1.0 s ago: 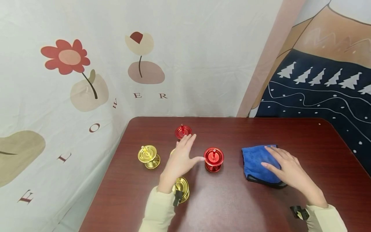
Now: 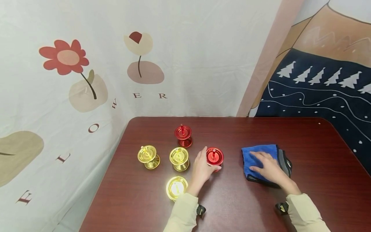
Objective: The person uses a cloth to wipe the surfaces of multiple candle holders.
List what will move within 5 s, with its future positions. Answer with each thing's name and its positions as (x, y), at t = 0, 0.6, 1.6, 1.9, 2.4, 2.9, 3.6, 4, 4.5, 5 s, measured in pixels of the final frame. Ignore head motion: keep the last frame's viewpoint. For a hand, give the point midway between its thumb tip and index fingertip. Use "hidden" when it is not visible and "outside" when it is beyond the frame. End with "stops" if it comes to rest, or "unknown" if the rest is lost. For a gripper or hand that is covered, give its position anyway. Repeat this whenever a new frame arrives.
red candle holder: (214, 159) (215, 159) (224, 154) (228, 153) (223, 151) (221, 152) (221, 154) stops
blue and grey cloth: (265, 165) (265, 165) (264, 159) (255, 154) (242, 156) (240, 158) (239, 163) (239, 164) stops
left hand: (209, 157) (210, 158) (220, 152) (225, 151) (223, 150) (222, 151) (223, 153) stops
right hand: (246, 161) (244, 162) (253, 147) (246, 140) (232, 146) (229, 150) (225, 154) stops

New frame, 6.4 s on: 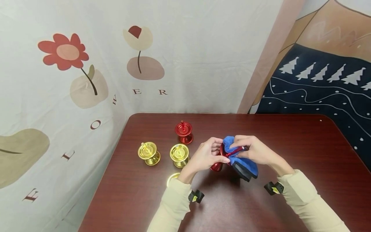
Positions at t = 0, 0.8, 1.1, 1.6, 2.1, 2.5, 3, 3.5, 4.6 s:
red candle holder: (221, 157) (222, 151) (221, 145) (222, 151) stops
left hand: (222, 152) (220, 147) (219, 141) (222, 147) (222, 146) (221, 145) (222, 144) (222, 146) (219, 145)
right hand: (226, 154) (235, 142) (232, 142) (230, 148) (230, 146) (229, 148) (232, 145) (230, 146) (229, 147)

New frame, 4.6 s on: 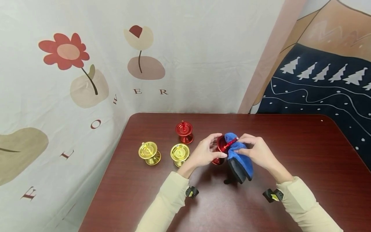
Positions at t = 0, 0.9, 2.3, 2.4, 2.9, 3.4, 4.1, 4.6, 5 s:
red candle holder: (221, 149) (222, 154) (221, 152) (221, 152) (224, 148) (223, 145) (228, 157) (223, 148) (224, 148)
blue and grey cloth: (239, 160) (242, 160) (240, 157) (240, 157) (240, 155) (241, 160) (248, 158) (243, 159) (245, 159)
right hand: (230, 147) (230, 152) (229, 152) (230, 154) (231, 145) (230, 145) (235, 148) (232, 143) (232, 140)

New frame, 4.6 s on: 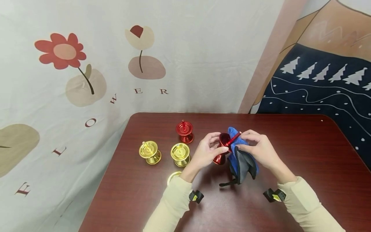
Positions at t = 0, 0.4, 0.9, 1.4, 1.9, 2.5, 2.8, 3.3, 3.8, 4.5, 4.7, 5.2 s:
red candle holder: (223, 148) (224, 147) (228, 149) (227, 142) (228, 145) (221, 135) (227, 136) (226, 137) (227, 138) (227, 137) (226, 136) (229, 136)
blue and grey cloth: (242, 158) (245, 158) (248, 153) (248, 150) (249, 149) (251, 156) (242, 155) (243, 155) (243, 155) (240, 155) stops
left hand: (220, 141) (222, 145) (222, 147) (225, 148) (222, 144) (216, 135) (221, 137) (221, 142) stops
right hand: (232, 142) (232, 139) (233, 133) (236, 129) (239, 130) (242, 141) (235, 141) (232, 139) (231, 140) (232, 139) (230, 140) (236, 137)

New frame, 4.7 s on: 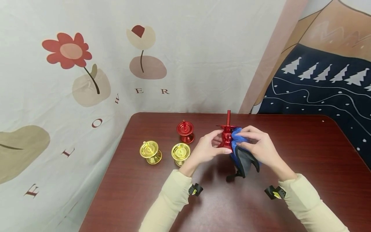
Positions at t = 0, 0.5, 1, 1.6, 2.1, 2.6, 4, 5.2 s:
red candle holder: (227, 136) (230, 136) (227, 138) (229, 139) (228, 138) (227, 139) (228, 144) (220, 154)
blue and grey cloth: (243, 154) (241, 155) (243, 156) (242, 156) (243, 156) (244, 155) (248, 159) (264, 154)
left hand: (222, 141) (221, 141) (223, 143) (220, 144) (223, 143) (220, 144) (220, 138) (214, 154)
right hand: (231, 140) (237, 138) (232, 141) (235, 140) (234, 141) (231, 144) (241, 145) (262, 139)

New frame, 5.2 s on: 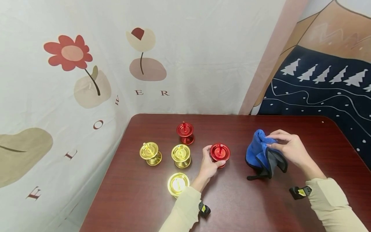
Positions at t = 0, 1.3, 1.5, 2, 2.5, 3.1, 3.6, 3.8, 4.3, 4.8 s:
blue and grey cloth: (264, 155) (264, 156) (265, 156) (264, 157) (264, 157) (264, 157) (264, 156) (266, 154) (263, 150) (252, 156)
gold candle holder: (179, 185) (179, 185) (179, 185) (179, 185) (179, 185) (179, 186) (188, 177) (198, 171) (220, 157) (232, 155)
left hand: (214, 155) (188, 142) (179, 146) (166, 166) (170, 183) (173, 185) (182, 175) (192, 169) (216, 153) (230, 150)
right hand: (262, 140) (262, 141) (262, 141) (261, 142) (261, 142) (261, 143) (261, 142) (261, 141) (256, 137) (241, 143)

